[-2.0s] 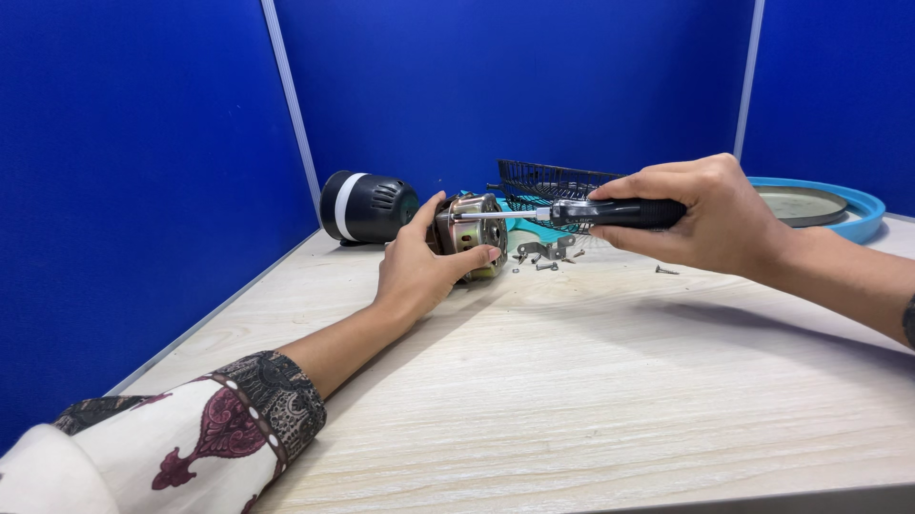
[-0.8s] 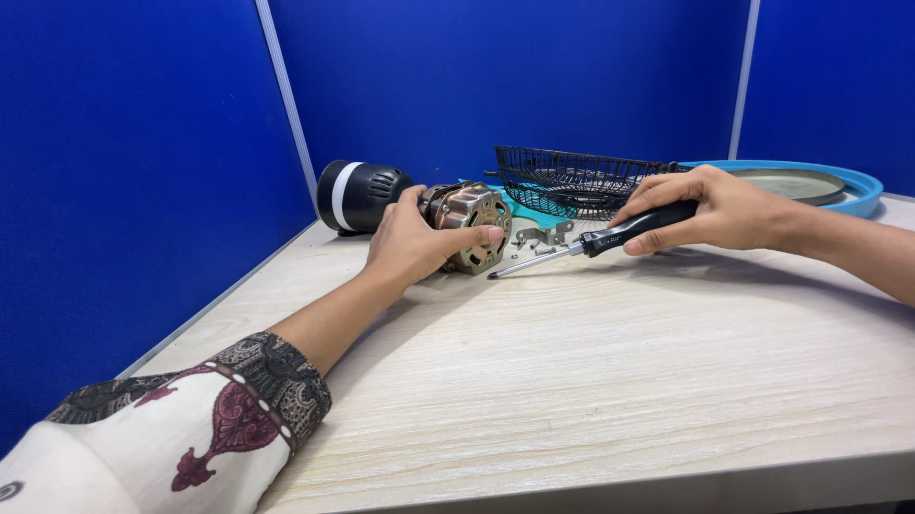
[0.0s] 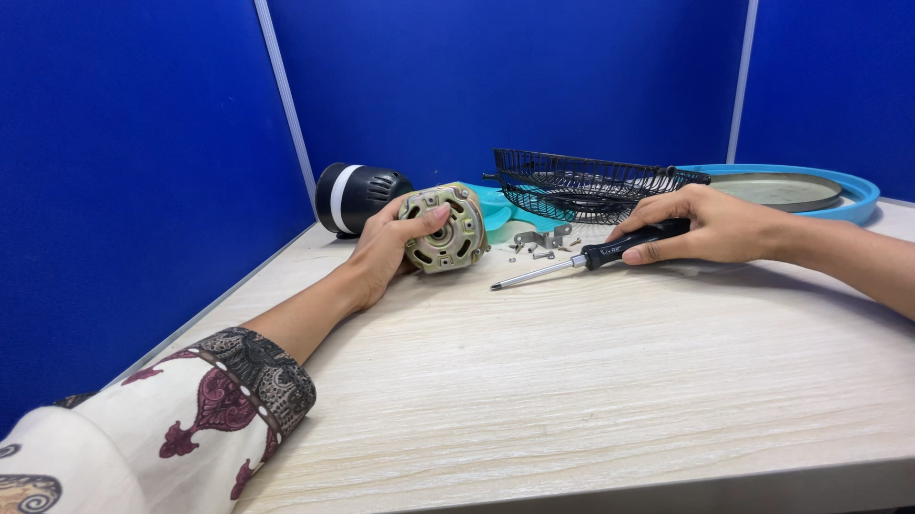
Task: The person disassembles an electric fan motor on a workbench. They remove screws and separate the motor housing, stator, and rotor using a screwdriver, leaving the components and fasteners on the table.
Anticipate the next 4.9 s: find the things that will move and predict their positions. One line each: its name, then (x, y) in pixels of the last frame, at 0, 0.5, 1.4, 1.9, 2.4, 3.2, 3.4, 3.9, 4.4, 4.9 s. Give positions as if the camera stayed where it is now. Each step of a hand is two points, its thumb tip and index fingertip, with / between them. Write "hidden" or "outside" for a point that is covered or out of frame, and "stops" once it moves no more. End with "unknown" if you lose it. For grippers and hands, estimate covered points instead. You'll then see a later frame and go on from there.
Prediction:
black-handled screwdriver: (605, 253) (612, 251) (575, 253) stops
bent metal bracket: (542, 237) (542, 237) (544, 238) (503, 179) (450, 222) (449, 233) (447, 226) (449, 223) (456, 235) (455, 236)
left hand: (445, 208)/(440, 203) (446, 217)/(405, 195) (424, 183)/(422, 200) (440, 199)/(432, 204) (417, 182)/(405, 198) (446, 227)/(384, 187) (471, 275)/(409, 175) (477, 262)/(452, 188) (465, 261)/(455, 226) (464, 262)/(453, 225)
right hand: (622, 262)/(616, 242) (625, 250)/(627, 237) (567, 247)/(551, 238) (520, 184)/(518, 162) (467, 225)/(460, 209) (461, 243)/(457, 227) (466, 241)/(454, 223) (465, 238)/(455, 220) (595, 215)/(597, 212) (551, 223)/(539, 218)

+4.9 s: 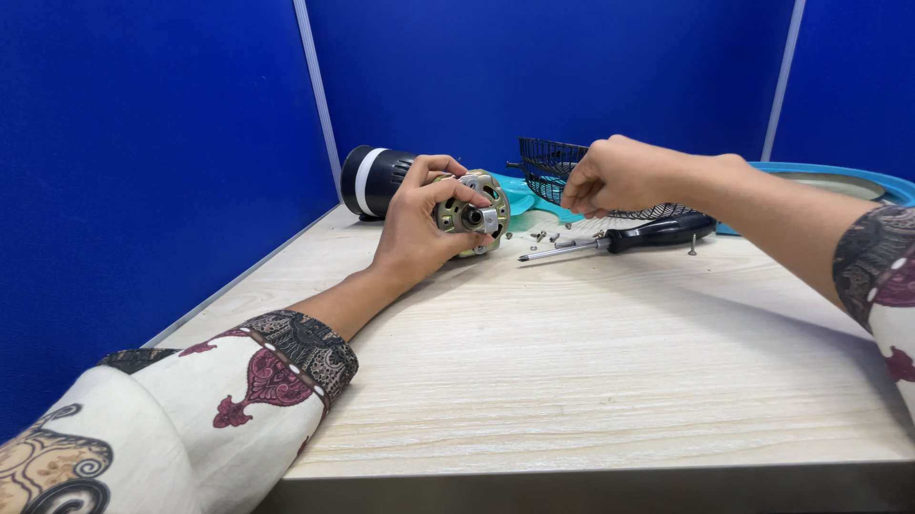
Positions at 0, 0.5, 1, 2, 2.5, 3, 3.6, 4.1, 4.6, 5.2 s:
small silver screw: (692, 246) (692, 246) (545, 176) (490, 170) (475, 196) (471, 190) (477, 193) stops
right hand: (582, 212)/(569, 207) (705, 239)/(714, 228) (553, 178)/(551, 181) (501, 175)/(496, 165) (479, 200)/(487, 196) (468, 196)/(493, 201) (473, 188)/(503, 211) (487, 199)/(491, 196) (488, 183)/(511, 200) (490, 196)/(498, 196)

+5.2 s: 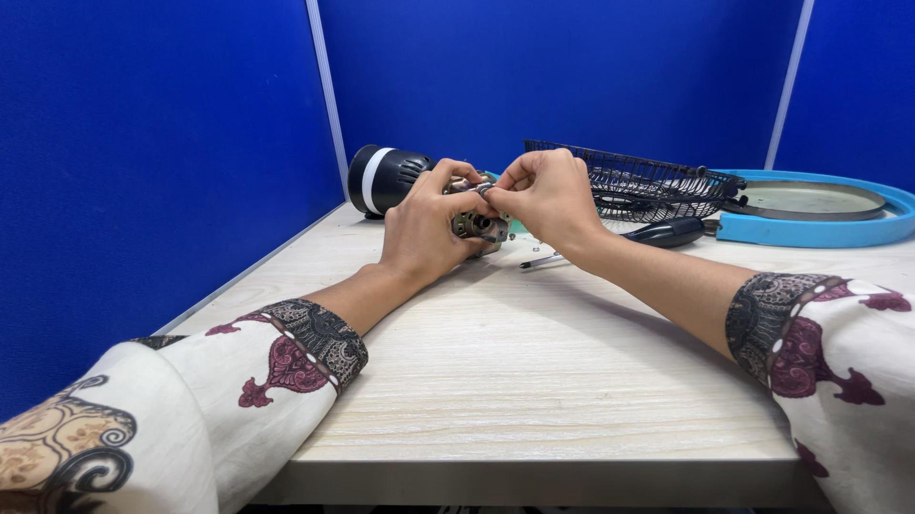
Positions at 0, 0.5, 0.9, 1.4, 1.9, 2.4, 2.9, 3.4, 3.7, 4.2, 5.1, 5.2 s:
black-handled screwdriver: (629, 240) (629, 240) (629, 240) (629, 240) (629, 240) (629, 240) (629, 240) (629, 240) (629, 240) (629, 240) (623, 211) (621, 210)
right hand: (493, 199)/(502, 199) (510, 194)/(507, 185) (497, 200)/(497, 188) (489, 191)/(491, 187) (496, 198)/(491, 193) (486, 196)/(506, 196) (486, 184)/(506, 223) (492, 197)/(495, 197) (487, 191)/(506, 203) (643, 222)/(571, 216) (629, 233)/(616, 209) (629, 233)/(616, 211)

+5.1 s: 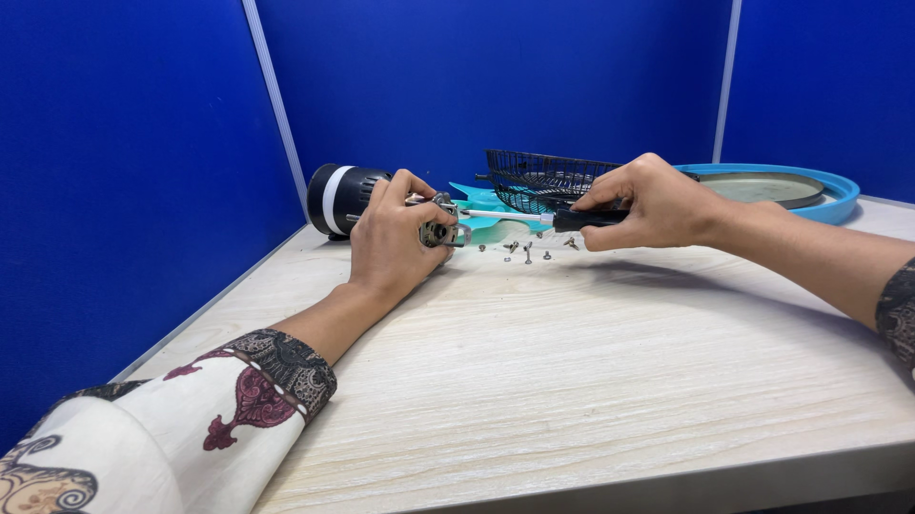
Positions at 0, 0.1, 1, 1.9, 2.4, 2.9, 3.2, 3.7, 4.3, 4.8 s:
black-handled screwdriver: (573, 220) (571, 219) (570, 217) (556, 212) (554, 229) (555, 214) (554, 209) (558, 211) (551, 224) (543, 217)
right hand: (590, 236)/(576, 213) (590, 236)/(576, 215) (586, 234)/(573, 218) (576, 233)/(556, 193) (590, 260)/(563, 219) (581, 237)/(576, 192) (580, 224)/(583, 197) (576, 211)/(581, 197) (578, 246)/(578, 216) (577, 237)/(574, 212)

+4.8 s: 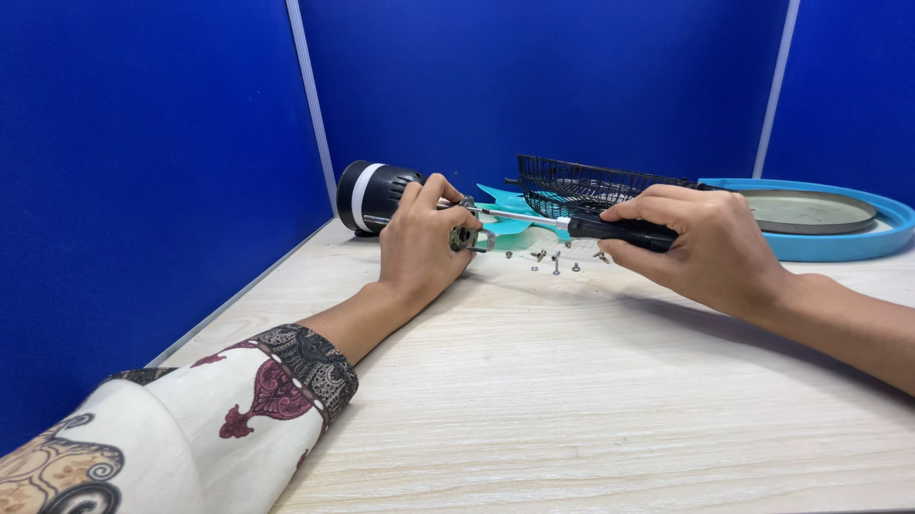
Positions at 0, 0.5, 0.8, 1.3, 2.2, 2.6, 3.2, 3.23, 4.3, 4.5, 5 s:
left hand: (476, 250)/(478, 234) (484, 264)/(477, 211) (487, 238)/(421, 170) (460, 246)/(431, 191) stops
right hand: (609, 247)/(607, 220) (618, 268)/(610, 232) (607, 256)/(599, 223) (608, 260)/(615, 222) (615, 239)/(614, 208) (619, 258)/(614, 221) (598, 259)/(603, 229) (601, 261)/(605, 229) (608, 266)/(609, 225) (612, 246)/(610, 221) (613, 245)/(617, 210)

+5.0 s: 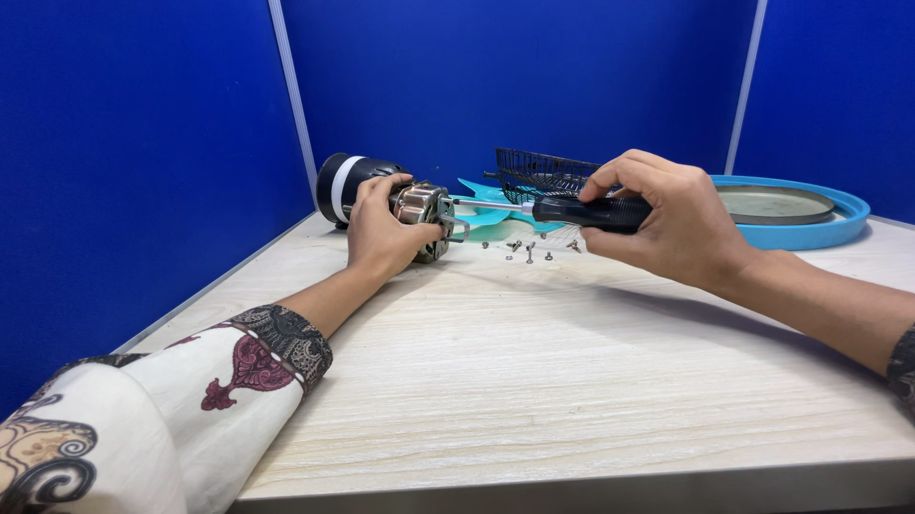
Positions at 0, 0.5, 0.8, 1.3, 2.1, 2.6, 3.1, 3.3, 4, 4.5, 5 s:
right hand: (584, 232)/(588, 198) (595, 227)/(591, 192) (585, 231)/(588, 194) (594, 219)/(605, 206) (583, 248)/(587, 216) (596, 226)/(604, 205) (610, 215)/(619, 200) (610, 199)/(618, 194) (598, 249)/(609, 191) (601, 235)/(619, 183) (598, 239)/(609, 205)

